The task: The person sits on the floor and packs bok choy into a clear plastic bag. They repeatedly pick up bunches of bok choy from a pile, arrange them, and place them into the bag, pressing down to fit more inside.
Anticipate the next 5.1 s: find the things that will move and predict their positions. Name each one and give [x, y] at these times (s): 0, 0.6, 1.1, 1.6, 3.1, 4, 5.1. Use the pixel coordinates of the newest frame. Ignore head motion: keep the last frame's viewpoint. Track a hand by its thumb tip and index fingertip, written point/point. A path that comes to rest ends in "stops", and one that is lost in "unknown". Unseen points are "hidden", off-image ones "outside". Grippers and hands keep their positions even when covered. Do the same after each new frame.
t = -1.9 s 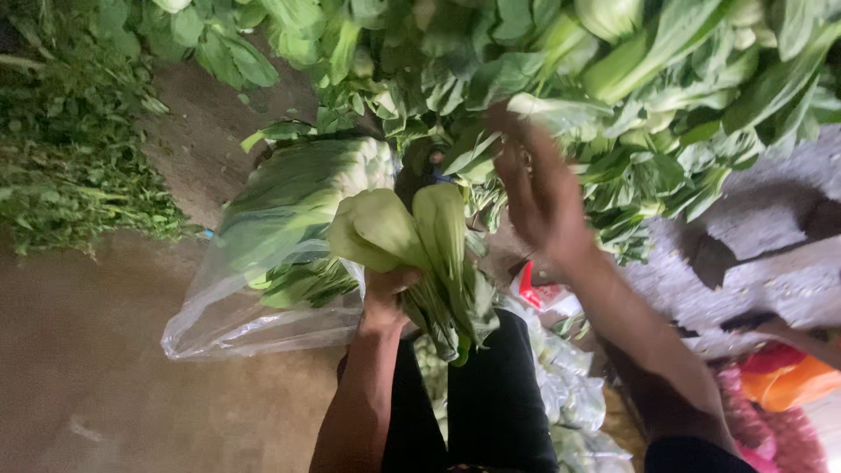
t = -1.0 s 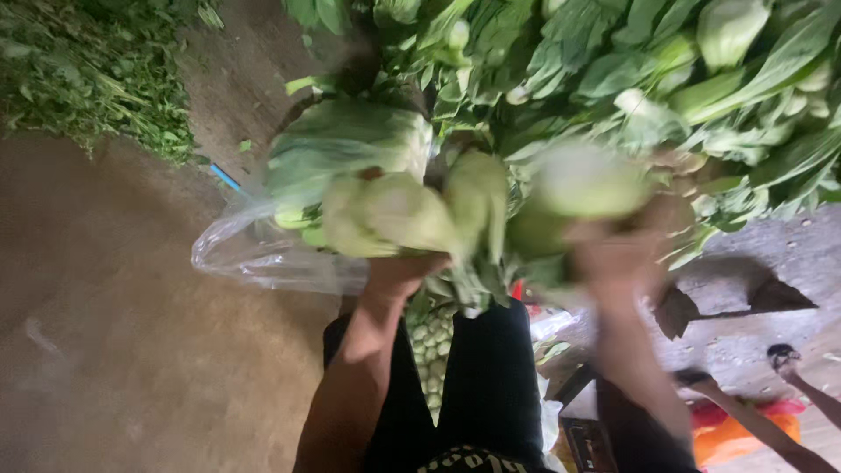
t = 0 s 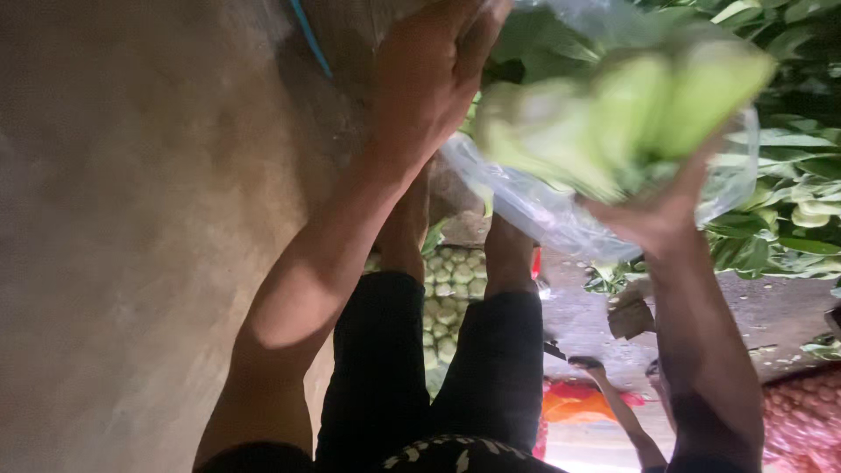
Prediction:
clear plastic bag of bok choy: [605, 125] [584, 125] [623, 137] [629, 140] [575, 150] [541, 147] [625, 126]
bunch of bok choy: [618, 125] [528, 131] [526, 154] [531, 152] hidden hidden hidden
left hand: [501, 33]/[498, 5] [496, 25]/outside [508, 52]/[525, 27] [521, 43]/[512, 68] [436, 209]/[444, 184] [414, 176]/[375, 127] [602, 164]/[639, 126]
right hand: [563, 181]/[663, 78] [550, 47]/[527, 28] [496, 86]/[504, 70] [533, 72]/[539, 68] [451, 153]/[467, 119] [551, 274]/[583, 228] outside

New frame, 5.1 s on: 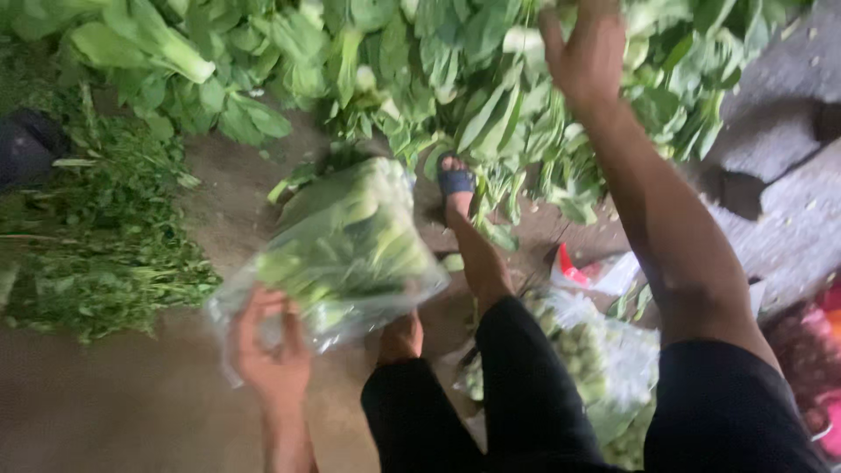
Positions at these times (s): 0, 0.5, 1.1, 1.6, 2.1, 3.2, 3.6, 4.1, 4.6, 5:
bunch of bok choy: hidden [623, 2] [424, 182] [474, 283] [424, 244] [506, 212] [515, 212] [487, 220] [432, 231] [437, 283]
left hand: [291, 304]/[271, 288] [584, 54]/outside [404, 188]/[436, 165] [472, 294]/[461, 255] [433, 256]/[417, 238] [520, 240]/[500, 203] [536, 241]/[516, 205] [487, 243]/[486, 208] [446, 249]/[441, 220] [472, 315]/[460, 285]
right hand: [546, 47]/[536, 40] [660, 17]/[671, 1] [546, 83]/[539, 41] [514, 122]/[501, 112] unknown

